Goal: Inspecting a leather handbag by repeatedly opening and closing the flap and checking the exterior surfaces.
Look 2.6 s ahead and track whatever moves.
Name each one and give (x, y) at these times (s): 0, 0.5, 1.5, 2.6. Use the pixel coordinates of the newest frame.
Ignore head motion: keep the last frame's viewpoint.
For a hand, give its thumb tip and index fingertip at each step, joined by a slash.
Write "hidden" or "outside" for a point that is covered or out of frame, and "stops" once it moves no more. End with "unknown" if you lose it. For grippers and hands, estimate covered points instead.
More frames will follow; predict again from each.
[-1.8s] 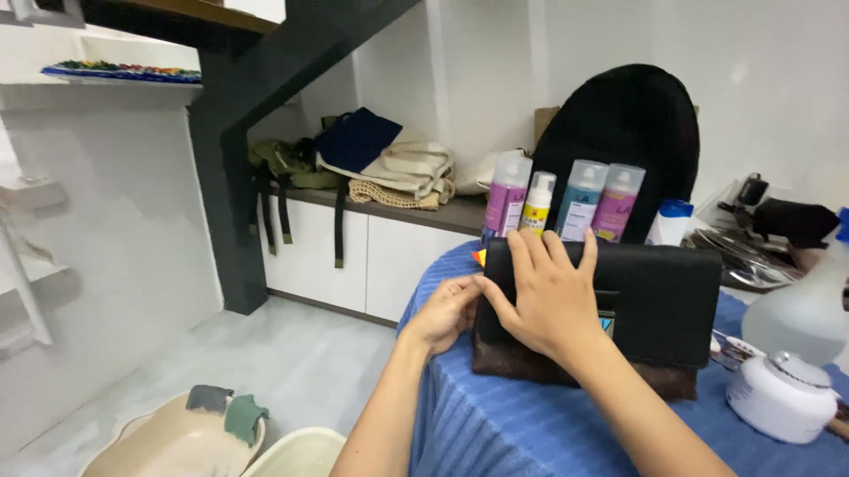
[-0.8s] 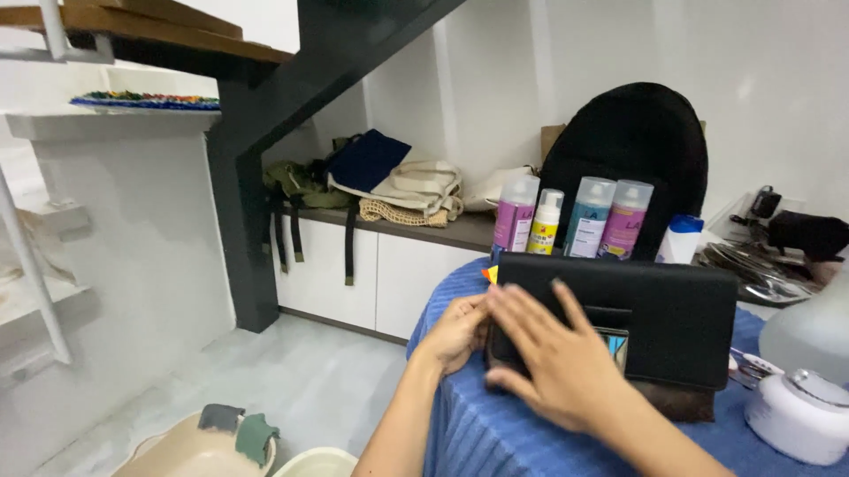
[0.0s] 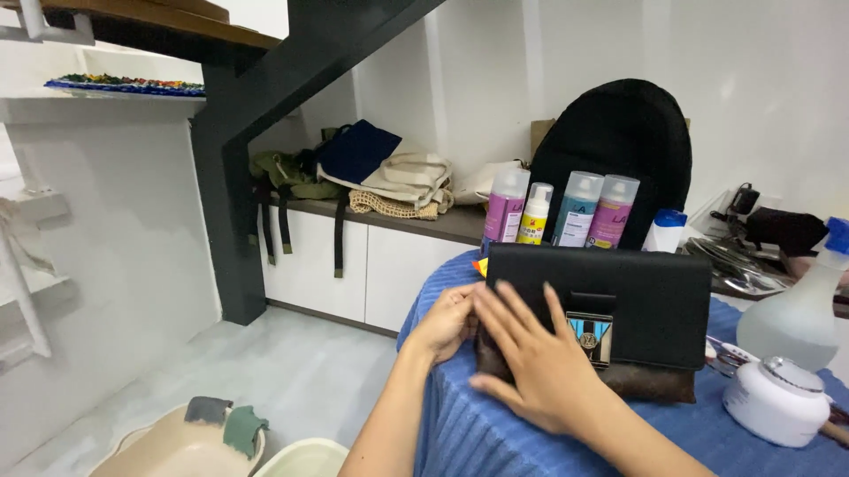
left hand: (485, 290)/(486, 300) (488, 292)/(494, 296) (487, 294)/(504, 294) (494, 292)/(507, 286)
right hand: (467, 383)/(473, 298) (493, 378)/(481, 313) (494, 353)/(541, 243) (502, 364)/(528, 247)

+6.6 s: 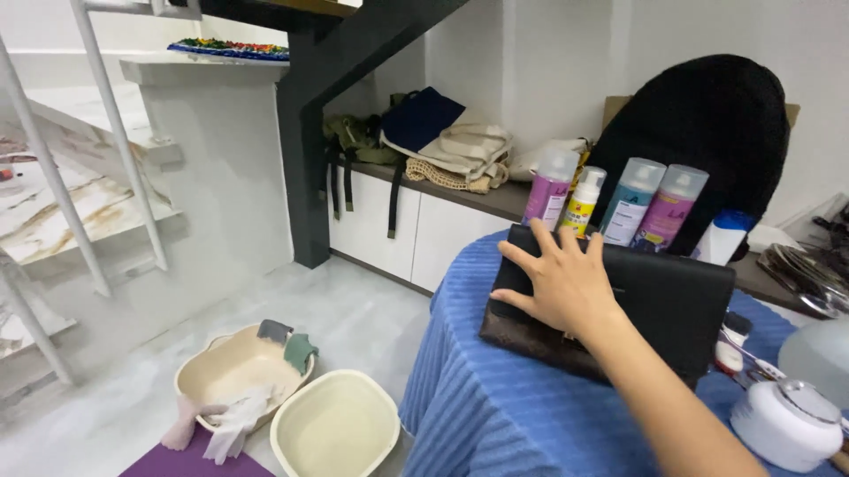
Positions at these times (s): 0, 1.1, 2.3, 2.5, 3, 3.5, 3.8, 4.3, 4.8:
black and brown monogram leather handbag: (605, 313) (607, 307) (602, 294) (605, 295) (599, 302) (596, 303) (593, 301) (594, 294) (596, 284)
right hand: (495, 296)/(505, 249) (535, 277)/(560, 223) (686, 364)/(696, 327) (812, 392)/outside (794, 390)/(800, 432) (825, 367)/(835, 383) (775, 336)/(773, 338) (768, 308)/(767, 337) (764, 311)/(751, 309)

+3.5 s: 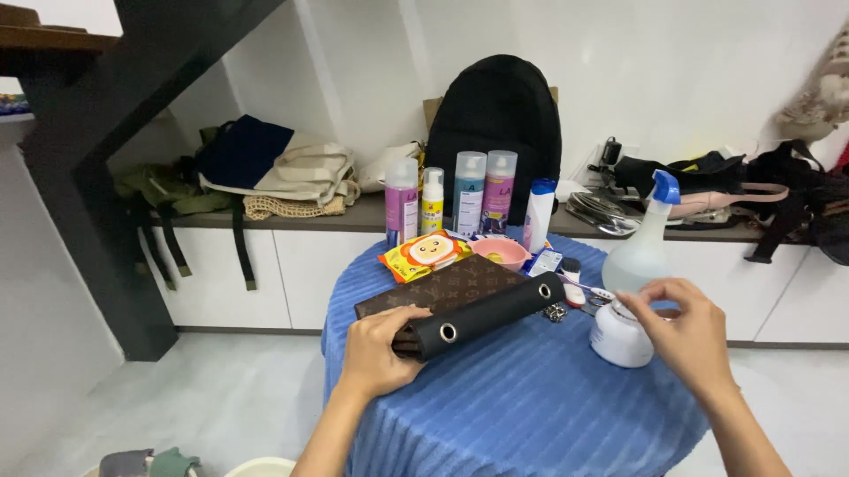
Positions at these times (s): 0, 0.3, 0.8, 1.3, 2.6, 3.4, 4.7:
black and brown monogram leather handbag: (462, 305) (459, 305) (457, 299) (456, 290) (452, 291) (453, 294) (454, 285)
left hand: (415, 355)/(428, 316) (427, 344)/(425, 314) (433, 338)/(421, 311) (428, 314)/(412, 309) (433, 315)/(414, 309) (437, 323)/(414, 314) (427, 307)/(406, 300)
right hand: (621, 296)/(629, 305) (587, 287)/(587, 287) (577, 265)/(583, 288) (575, 267)/(567, 268) (546, 277)/(534, 249) (527, 311)/(527, 262) (508, 309)/(526, 254)

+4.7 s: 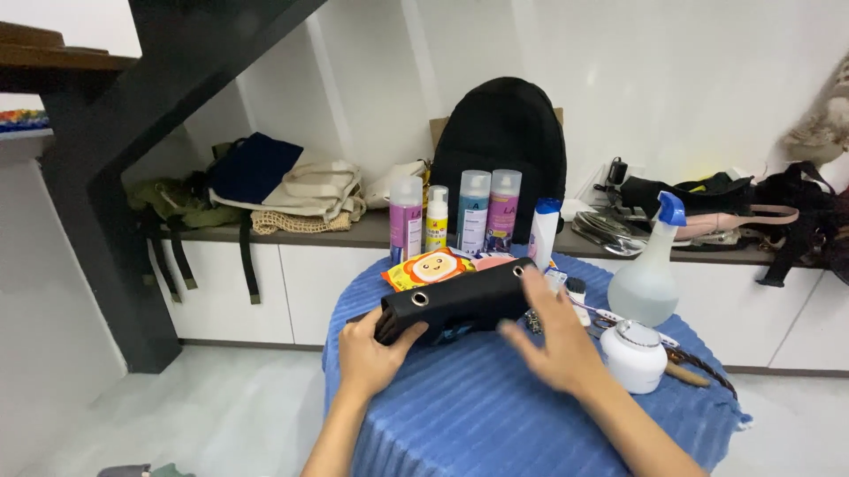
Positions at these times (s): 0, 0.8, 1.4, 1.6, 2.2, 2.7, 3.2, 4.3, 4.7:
black and brown monogram leather handbag: (451, 303) (456, 302) (454, 301) (451, 300) (445, 290) (437, 286) (453, 294) (469, 371) (463, 326)
left hand: (423, 325)/(404, 317) (425, 318)/(390, 340) (415, 315)/(391, 329) (413, 314)/(388, 327) (395, 302)/(384, 292) (386, 306)/(382, 295) (406, 315)/(390, 303) (412, 419)/(446, 389) (412, 362)/(410, 337)
right hand: (504, 329)/(523, 274) (462, 324)/(484, 261) (409, 350)/(425, 277) (388, 353)/(403, 273) (368, 326)/(372, 264) (351, 360)/(342, 289) (354, 351)/(359, 286) (613, 305)/(606, 316) (608, 340)/(627, 344)

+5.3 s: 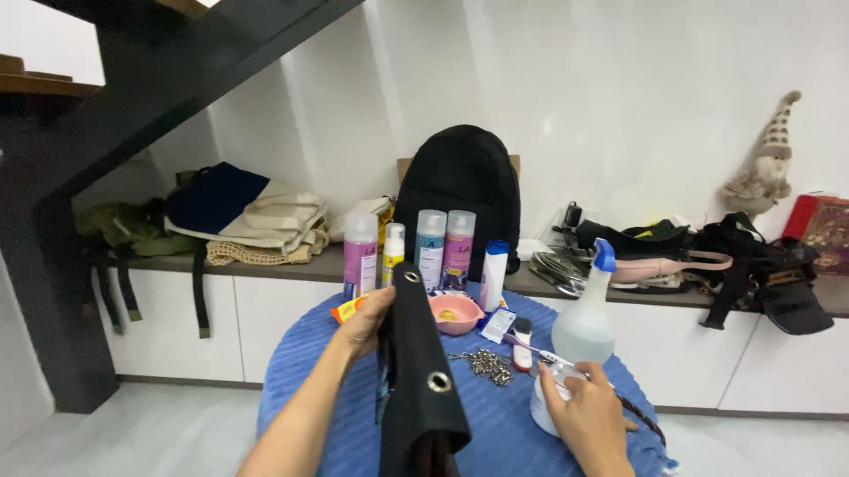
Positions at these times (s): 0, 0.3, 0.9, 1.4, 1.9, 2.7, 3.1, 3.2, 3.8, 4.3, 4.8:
black and brown monogram leather handbag: (417, 375) (420, 373) (382, 385) (417, 369) (414, 372) (412, 370) (405, 368) (405, 369) (402, 371) stops
left hand: (395, 290)/(411, 294) (393, 282)/(407, 269) (349, 387)/(317, 328) (343, 352)/(343, 304) (343, 356)/(341, 306) (340, 356)/(337, 311) (333, 354)/(331, 315) stops
right hand: (541, 372)/(556, 395) (539, 371)/(554, 389) (540, 372)/(556, 406) (536, 372)/(566, 396) (536, 372)/(552, 387) (543, 351)/(546, 349) (492, 323)/(491, 321) (479, 309)/(480, 324) (469, 305)/(468, 309) (469, 308)/(470, 308) (441, 332)/(450, 308)

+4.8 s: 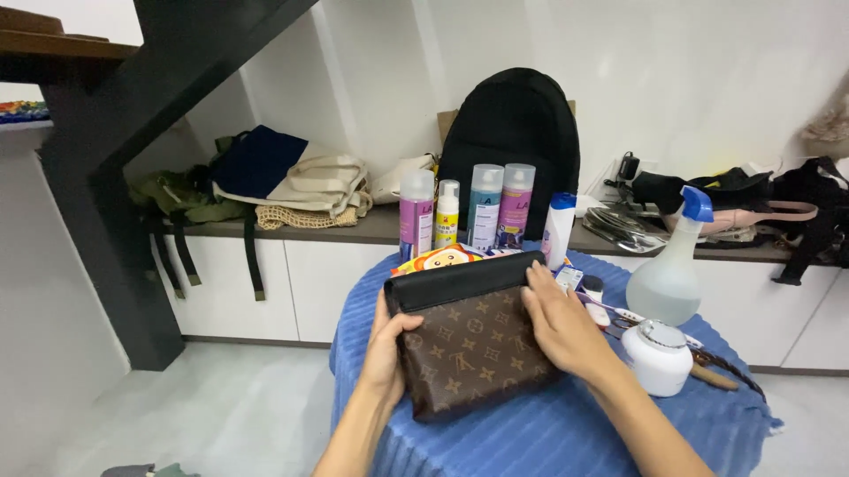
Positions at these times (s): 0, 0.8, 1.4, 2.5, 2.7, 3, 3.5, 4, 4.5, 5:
left hand: (418, 321)/(405, 278) (417, 325)/(406, 274) (420, 325)/(409, 274) (411, 331)/(405, 279) (409, 331)/(405, 285) (402, 314)/(404, 286) (385, 294)/(412, 285) (386, 302)/(411, 295) (385, 296)/(412, 289) (389, 288)/(415, 287)
right hand: (526, 293)/(528, 268) (499, 309)/(523, 270) (469, 345)/(477, 285) (454, 369)/(438, 305) (435, 345)/(438, 277) (442, 327)/(447, 276) (383, 364)/(392, 292) (407, 400)/(389, 326) (452, 359)/(447, 335) (551, 268)/(539, 295)

